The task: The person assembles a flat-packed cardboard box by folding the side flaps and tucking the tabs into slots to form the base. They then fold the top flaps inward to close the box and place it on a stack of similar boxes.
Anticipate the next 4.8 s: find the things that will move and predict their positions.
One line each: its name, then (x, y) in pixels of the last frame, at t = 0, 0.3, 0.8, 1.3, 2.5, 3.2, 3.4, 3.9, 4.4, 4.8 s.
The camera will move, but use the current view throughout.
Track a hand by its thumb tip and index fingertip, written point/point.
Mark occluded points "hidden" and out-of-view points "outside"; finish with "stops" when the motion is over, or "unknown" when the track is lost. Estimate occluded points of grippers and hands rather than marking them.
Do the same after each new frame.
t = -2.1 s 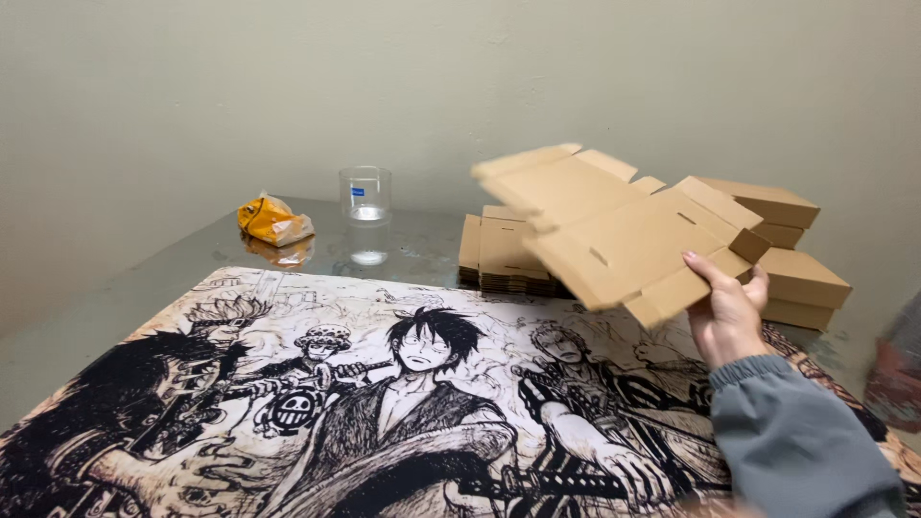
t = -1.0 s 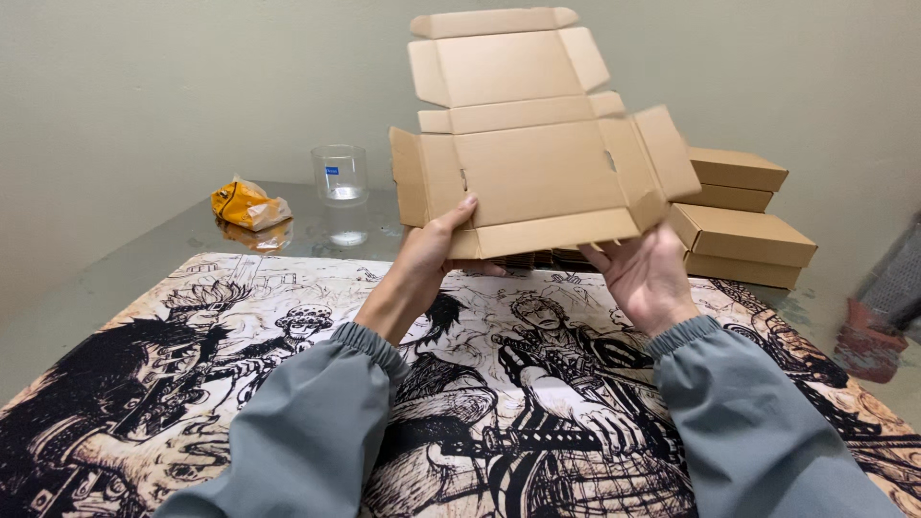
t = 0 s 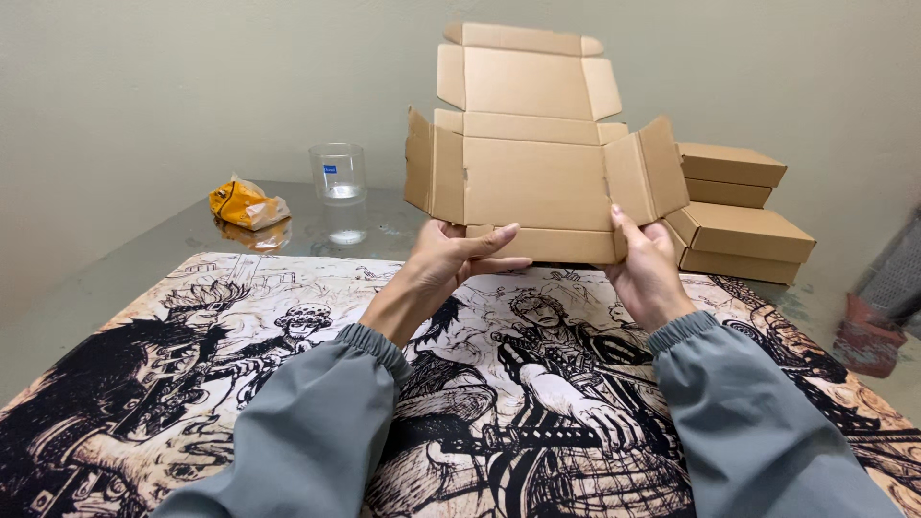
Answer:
left hand: (508, 242)/(499, 214) (501, 230)/(495, 211) (478, 211)/(486, 212) (481, 211)/(485, 213) (484, 205)/(481, 210) (474, 201)/(473, 211) (478, 202)/(476, 213) (456, 196)/(455, 208) (457, 198)/(455, 204) (466, 194)/(453, 164)
right hand: (620, 208)/(622, 208) (606, 190)/(622, 173) (583, 214)/(616, 175) (601, 208)/(615, 181) (594, 209)/(609, 194) (599, 206)/(611, 182) (593, 211)/(613, 180) (575, 219)/(615, 171) (629, 191)/(628, 195) (608, 204)/(618, 211)

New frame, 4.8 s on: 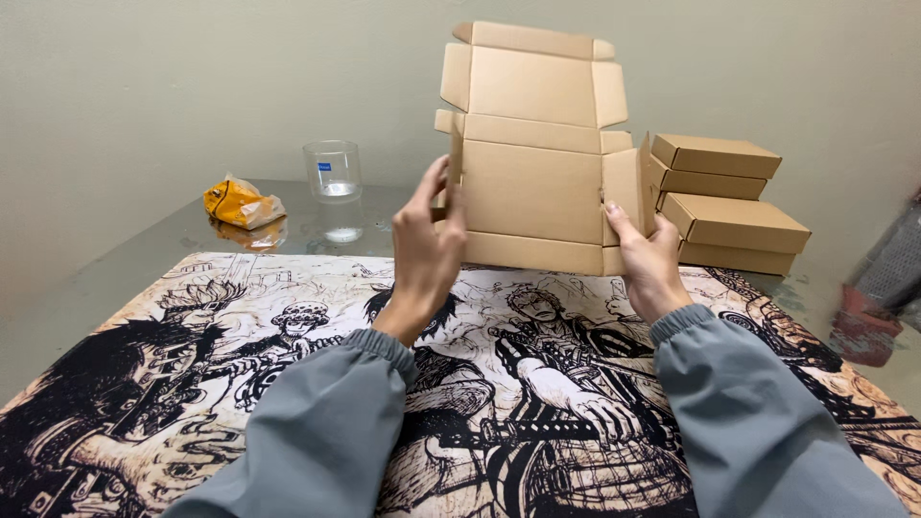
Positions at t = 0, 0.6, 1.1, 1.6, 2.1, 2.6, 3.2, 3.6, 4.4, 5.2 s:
unfolded brown cardboard box blank: (532, 150) (529, 151) (520, 149) (528, 151) (515, 162) (520, 167) (526, 174) (530, 176) (534, 181) (538, 180)
left hand: (460, 188)/(447, 158) (483, 214)/(454, 178) (456, 206)/(446, 182) (482, 206)/(453, 183) (453, 201)/(454, 193) (461, 191)/(457, 195) (466, 186)/(457, 198) (469, 186)/(460, 199) (478, 190)/(470, 204) (468, 182)/(465, 201)
right hand: (603, 196)/(613, 204) (601, 194)/(607, 202) (589, 197)/(594, 203) (597, 200)/(600, 202) (588, 210)/(588, 187) (598, 207)/(599, 209) (619, 195)/(624, 173) (620, 201)/(631, 162) (610, 214)/(618, 143) (628, 188)/(633, 157)

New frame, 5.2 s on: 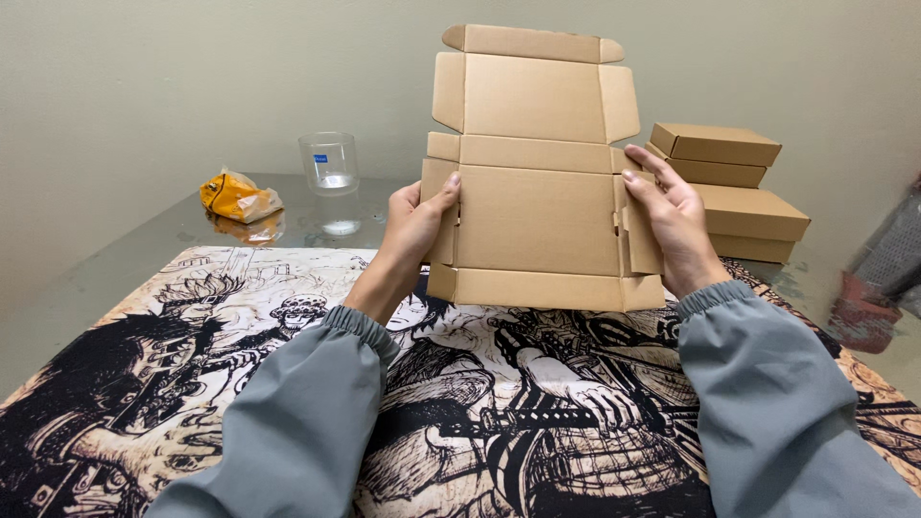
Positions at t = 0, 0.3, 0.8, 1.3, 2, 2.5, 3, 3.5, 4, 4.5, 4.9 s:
unfolded brown cardboard box blank: (535, 170) (542, 174) (539, 180) (540, 180) (539, 184) (539, 190) (539, 185) (538, 193) (537, 200) (529, 207) (532, 207)
left hand: (464, 173)/(463, 192) (474, 182)/(468, 196) (471, 184)/(465, 195) (472, 184)/(463, 197) (472, 185)/(464, 193) (476, 185)/(470, 189) (476, 184)/(470, 188) (461, 194)/(433, 152) (456, 203)/(461, 155) (452, 181)/(457, 201) (452, 182)/(454, 200)
right hand: (627, 177)/(631, 145) (626, 183)/(640, 145) (621, 190)/(638, 140) (624, 194)/(642, 131) (622, 200)/(632, 136) (622, 206)/(625, 134) (621, 204)/(644, 119) (622, 206)/(641, 139) (621, 206)/(637, 142) (615, 214)/(627, 144) (628, 177)/(632, 141)

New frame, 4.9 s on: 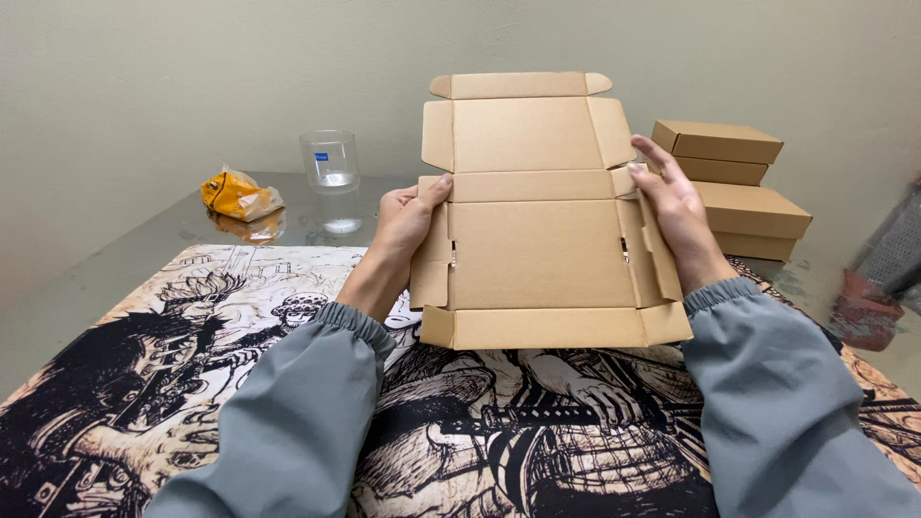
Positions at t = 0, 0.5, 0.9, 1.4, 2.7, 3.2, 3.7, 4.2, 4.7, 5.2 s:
unfolded brown cardboard box blank: (534, 201) (553, 231) (550, 239) (544, 257) (545, 289) (546, 292) (548, 294) (542, 309) (539, 320) (537, 322)
left hand: (454, 177)/(456, 195) (480, 198)/(477, 209) (475, 209)/(455, 157) (483, 196)/(472, 183) (479, 196)/(481, 195) (478, 203)/(479, 203) (477, 209)/(477, 212) (455, 189)/(444, 164) (448, 203)/(453, 174) (458, 200)/(446, 171)
right hand: (630, 171)/(635, 135) (646, 177)/(665, 143) (637, 185)/(654, 155) (606, 194)/(632, 150) (624, 188)/(636, 143) (622, 185)/(627, 133) (623, 181)/(624, 132) (612, 193)/(615, 150) (596, 204)/(600, 159) (591, 204)/(596, 160)

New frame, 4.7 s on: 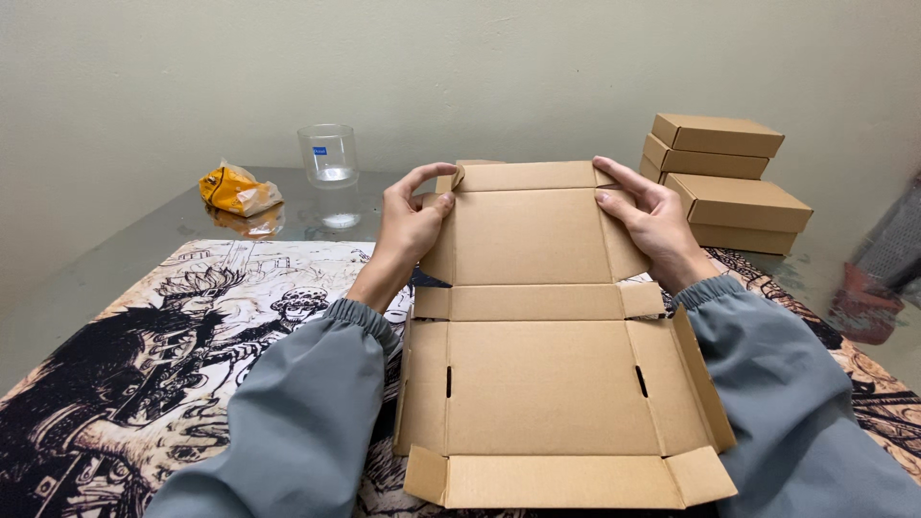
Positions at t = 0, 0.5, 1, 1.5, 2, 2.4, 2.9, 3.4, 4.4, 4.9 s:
unfolded brown cardboard box blank: (537, 317) (535, 318) (535, 321) (548, 328) (527, 289) (522, 282) (519, 286) (515, 282) (512, 269) (502, 258)
left hand: (445, 199)/(450, 170) (456, 195)/(443, 166) (453, 201)/(452, 178) (460, 207)/(463, 185) (422, 192)/(422, 163) (418, 206)/(450, 169) (462, 243)/(513, 217) (483, 251)/(484, 189) (470, 261)/(471, 251) (468, 221)/(459, 221)
right hand: (594, 200)/(598, 154) (589, 199)/(594, 155) (593, 203)/(602, 153) (598, 201)/(596, 172) (628, 173)/(618, 154) (583, 211)/(575, 200) (527, 290)/(518, 277) (527, 290)/(518, 275) (523, 288)/(512, 271) (519, 283)/(507, 269)

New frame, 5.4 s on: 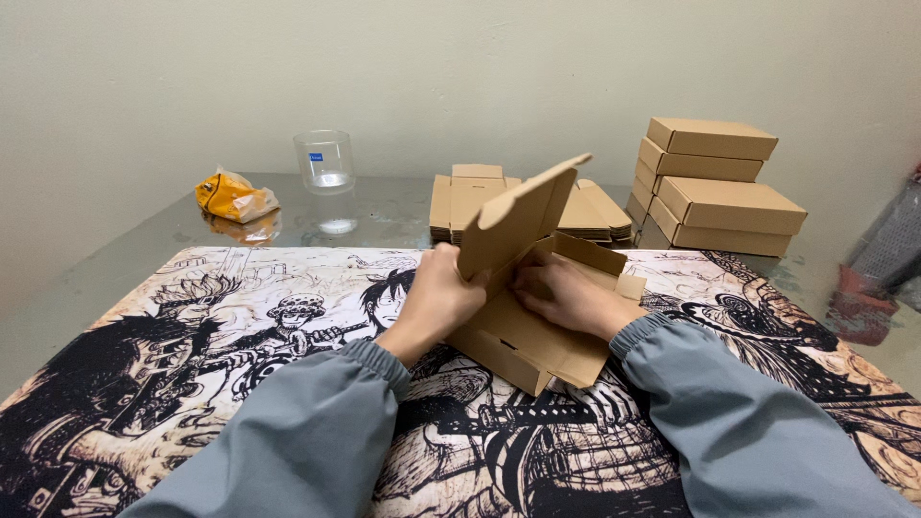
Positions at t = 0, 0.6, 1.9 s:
unfolded brown cardboard box blank: (512, 276) (504, 260) (517, 196)
left hand: (480, 279)/(480, 282) (462, 263)/(458, 252) (479, 243)/(470, 179)
right hand: (518, 298)/(514, 290) (526, 276)/(521, 259) (576, 203)/(567, 178)

